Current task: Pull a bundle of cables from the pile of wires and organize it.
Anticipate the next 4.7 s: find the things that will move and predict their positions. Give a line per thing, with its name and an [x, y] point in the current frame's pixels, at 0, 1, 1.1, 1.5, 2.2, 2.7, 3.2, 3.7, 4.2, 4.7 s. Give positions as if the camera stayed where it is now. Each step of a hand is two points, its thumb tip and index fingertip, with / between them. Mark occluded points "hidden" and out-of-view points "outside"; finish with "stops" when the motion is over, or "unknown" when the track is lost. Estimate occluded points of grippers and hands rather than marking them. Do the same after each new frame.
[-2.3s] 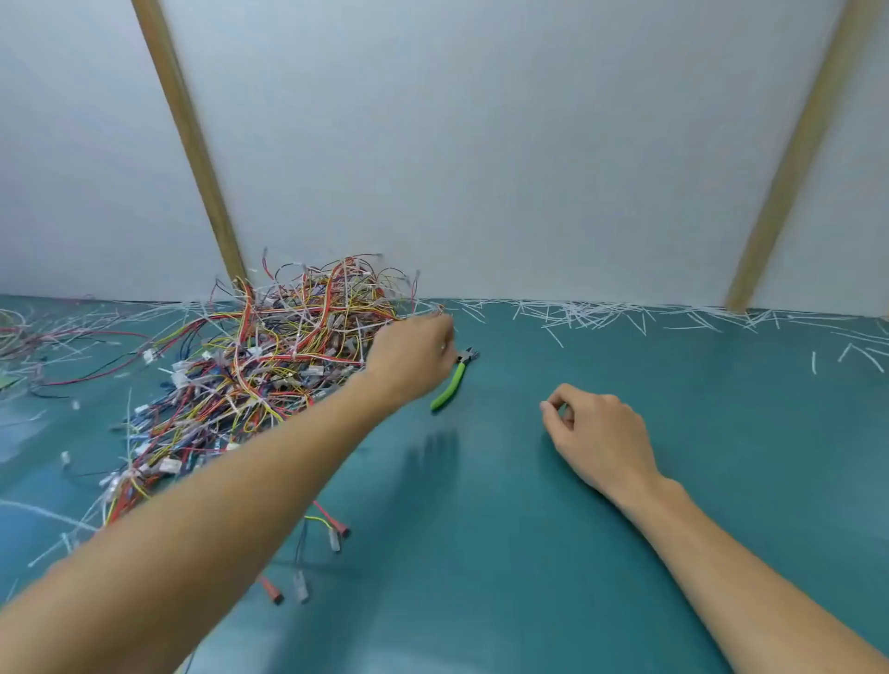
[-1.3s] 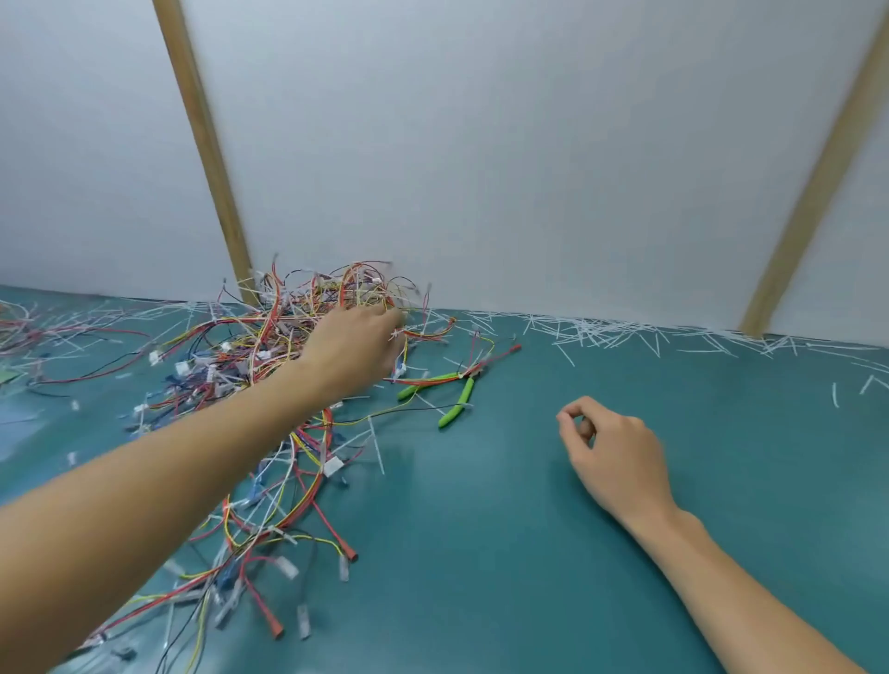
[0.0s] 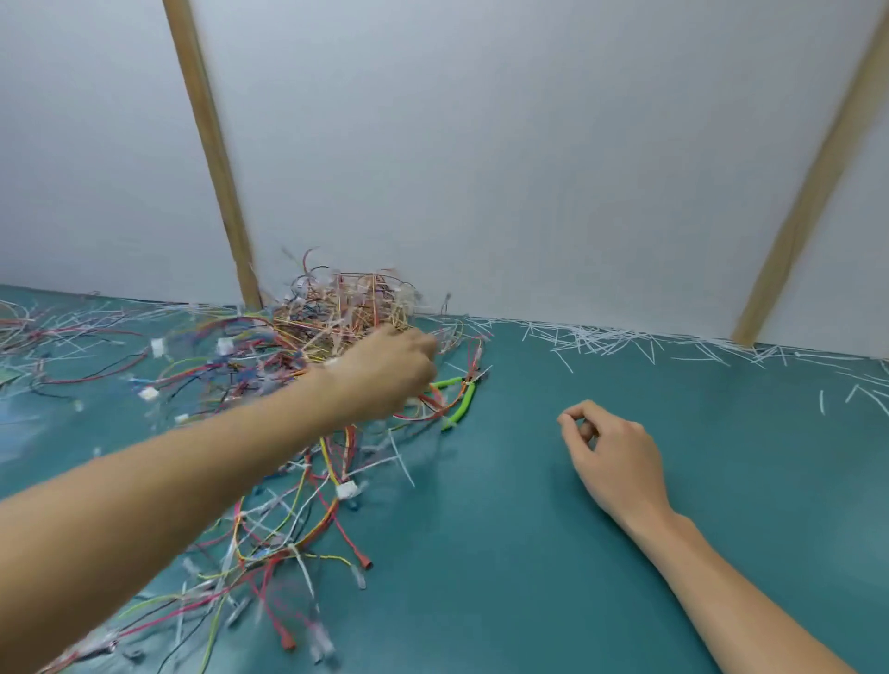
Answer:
zip-tied multicolored cable bundle: hidden [307, 358] [301, 355] [364, 339] [393, 415] [390, 386] [379, 411] [367, 377] [380, 388] [430, 358]
tangled pile of colored wires: [299, 375] [239, 418] [237, 419] [241, 417] [293, 406] [287, 400] [286, 408] [284, 406] [284, 415] [284, 416]
left hand: [404, 385]/[414, 387] [285, 341]/[280, 363] [278, 311]/[269, 340] [345, 271]/[347, 298] [311, 360]/[308, 360] [305, 339]/[294, 362] [314, 345]/[296, 357] [276, 322]/[280, 337] [322, 358]/[302, 393] [330, 335]/[328, 358]
right hand: [566, 420]/[568, 436] [323, 317]/[324, 318] [332, 323]/[329, 319] [387, 298]/[336, 306] [331, 369]/[340, 420] [366, 353]/[361, 366] [367, 355]/[368, 373] [357, 329]/[368, 339] [370, 339]/[363, 353] [400, 301]/[384, 318]

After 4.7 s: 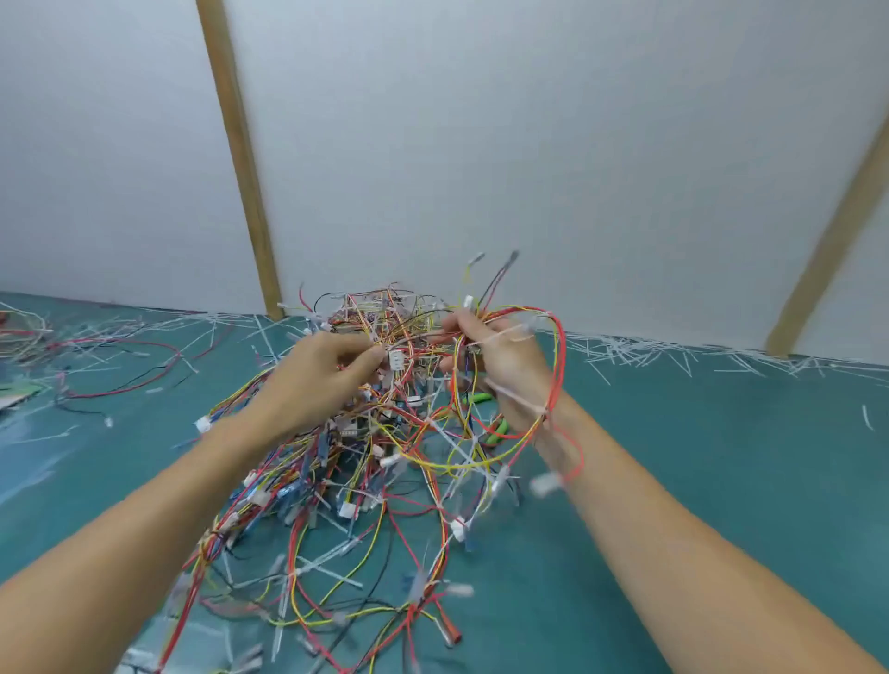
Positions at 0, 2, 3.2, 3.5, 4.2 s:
green-handled cutting pliers: [492, 414] [492, 414] [492, 414] [534, 382] [653, 293]
zip-tied multicolored cable bundle: [486, 375] [700, 396] [651, 401] [652, 434] [674, 423]
tangled pile of colored wires: [340, 438] [323, 426] [345, 398] stops
left hand: [384, 352]/[382, 376] [470, 487]/[460, 431] [583, 420]/[578, 434] [554, 395]/[530, 422] [566, 306]/[579, 333]
right hand: [454, 317]/[440, 335] [692, 328]/[678, 328] [708, 433]/[675, 437] [817, 423]/[795, 408] [755, 416]/[725, 430]

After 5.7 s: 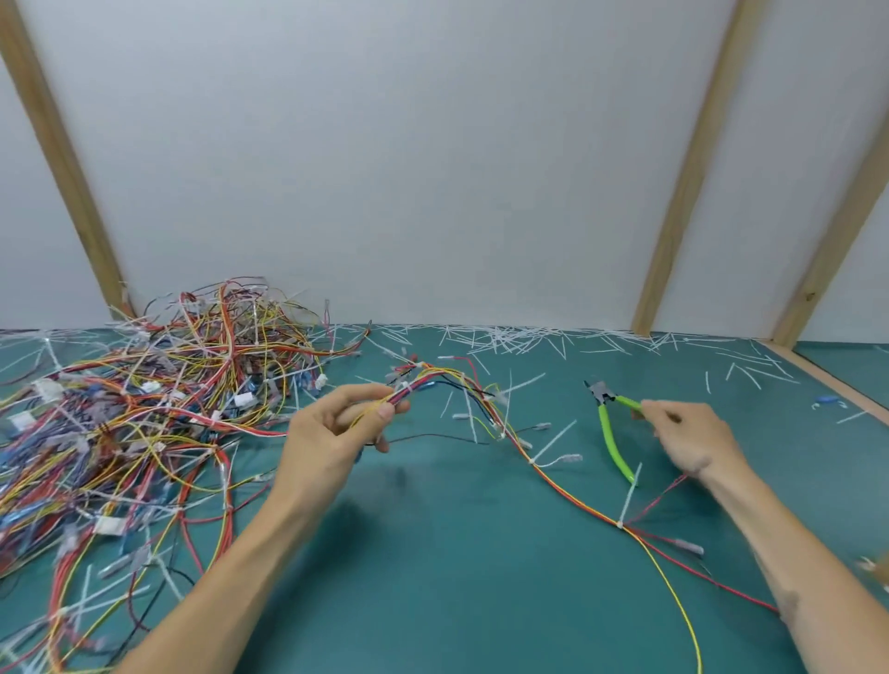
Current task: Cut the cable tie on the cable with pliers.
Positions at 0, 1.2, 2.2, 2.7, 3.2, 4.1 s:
green-handled cutting pliers: [613, 414] [573, 446] stops
zip-tied multicolored cable bundle: [500, 424] [552, 446] [524, 435] [523, 429] [508, 433] [518, 415]
left hand: [387, 407]/[390, 396] [415, 459]/[429, 415] [409, 429]/[410, 435] [399, 428]/[404, 430] [414, 429]/[418, 439] [425, 443]/[435, 450]
right hand: [648, 400]/[633, 426] [464, 469]/[463, 443] [507, 407]/[515, 435] [514, 411]/[514, 438] [479, 423]/[489, 439] [500, 452]/[451, 404]

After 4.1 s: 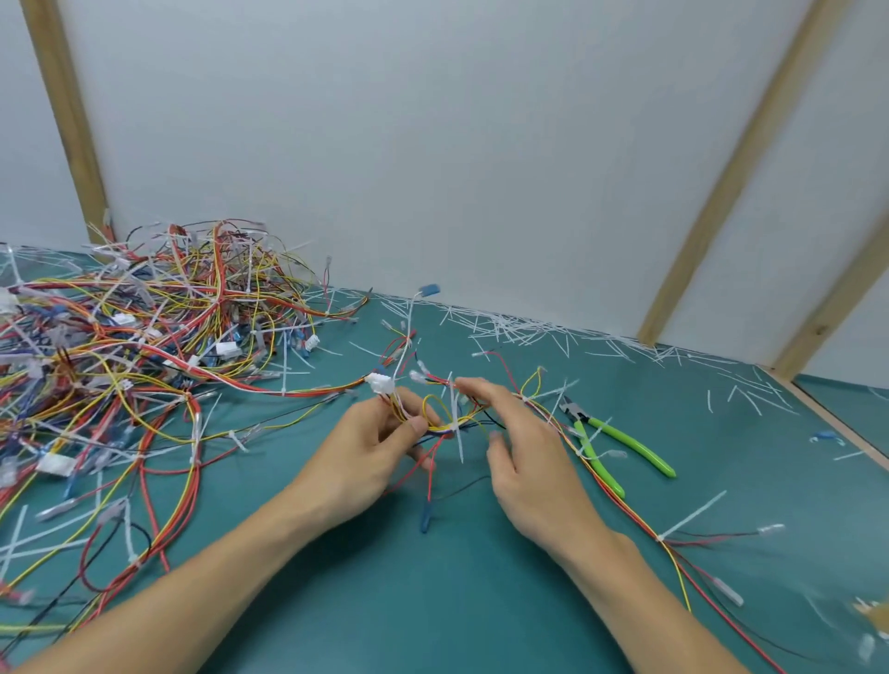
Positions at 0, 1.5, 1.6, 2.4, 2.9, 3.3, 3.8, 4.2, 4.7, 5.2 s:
zip-tied multicolored cable bundle: [521, 406] [485, 449] [484, 450] [482, 435] [487, 433] [480, 433] [485, 427] [478, 418] [477, 415] [470, 411]
left hand: [421, 421]/[431, 430] [452, 452]/[451, 434] [458, 452]/[451, 436] [444, 434]/[440, 431] [456, 438]/[449, 430] [448, 435]/[444, 424] [405, 404]/[411, 401] [417, 404]/[420, 405] [418, 403]/[423, 406] [411, 392]/[419, 404]
right hand: [500, 442]/[456, 384] [487, 409]/[479, 418] [486, 408]/[487, 410] [479, 414]/[483, 433] [495, 401]/[478, 423] [482, 406]/[475, 421] [543, 384]/[527, 402] [487, 425]/[490, 401] [481, 420]/[490, 420] [479, 422]/[486, 422]

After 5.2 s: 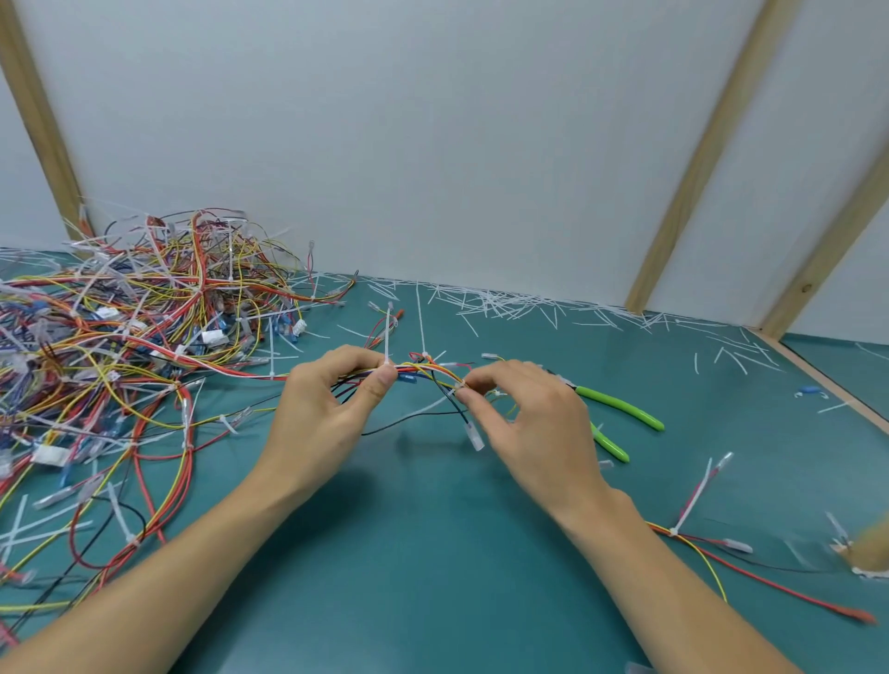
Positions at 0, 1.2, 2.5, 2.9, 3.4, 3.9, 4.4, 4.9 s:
zip-tied multicolored cable bundle: [453, 381] [455, 372] [441, 386] [441, 361] [410, 382] [395, 380] [395, 369] [397, 362]
left hand: [393, 366]/[401, 377] [355, 354]/[368, 329] [390, 369]/[387, 370] [431, 393]/[432, 404] [421, 379]/[422, 411] [372, 351]/[383, 377] [365, 350]/[378, 371] [422, 389]/[431, 407]
right hand: [463, 391]/[470, 392] [473, 401]/[483, 413] [464, 399]/[465, 421] [465, 381]/[470, 399] [421, 412]/[423, 415] [424, 435]/[449, 399] [449, 418]/[458, 431] [442, 415]/[457, 419]

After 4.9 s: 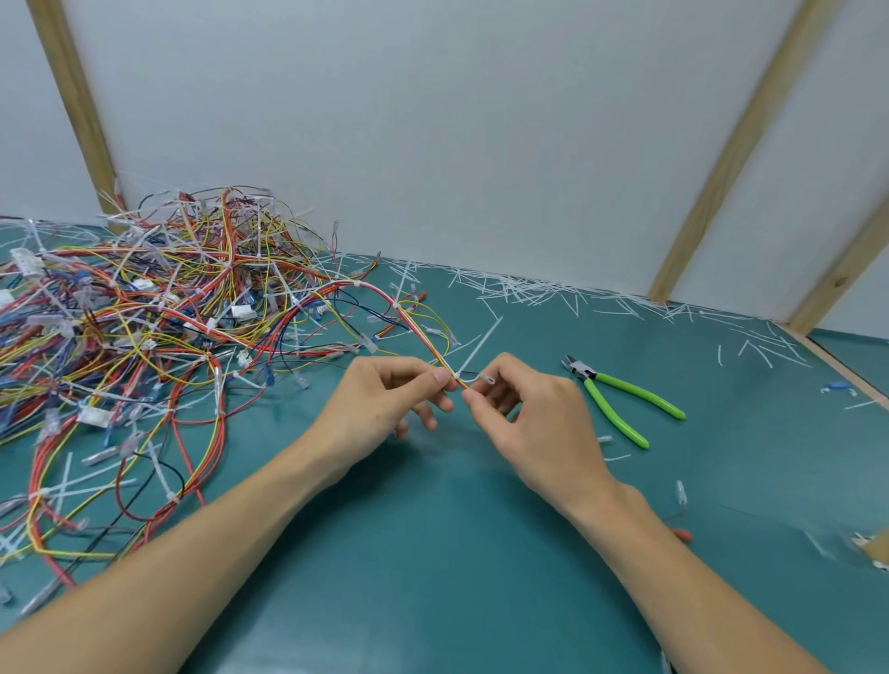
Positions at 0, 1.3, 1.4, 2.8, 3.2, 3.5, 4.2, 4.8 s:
zip-tied multicolored cable bundle: [424, 341] [415, 357] [413, 355] [420, 368] [406, 357] [408, 353] [405, 353] [504, 339]
left hand: [447, 368]/[456, 386] [440, 378]/[436, 404] [435, 374]/[432, 398] [432, 365]/[425, 376] [406, 346]/[405, 357] [407, 344]/[406, 354] [410, 343]/[425, 336] [481, 433]/[500, 440]
right hand: [466, 393]/[480, 398] [450, 406]/[468, 411] [452, 404]/[472, 410] [514, 361]/[504, 378] [494, 375]/[488, 396] [471, 410]/[477, 403] [485, 390]/[482, 390] [499, 345]/[482, 359]

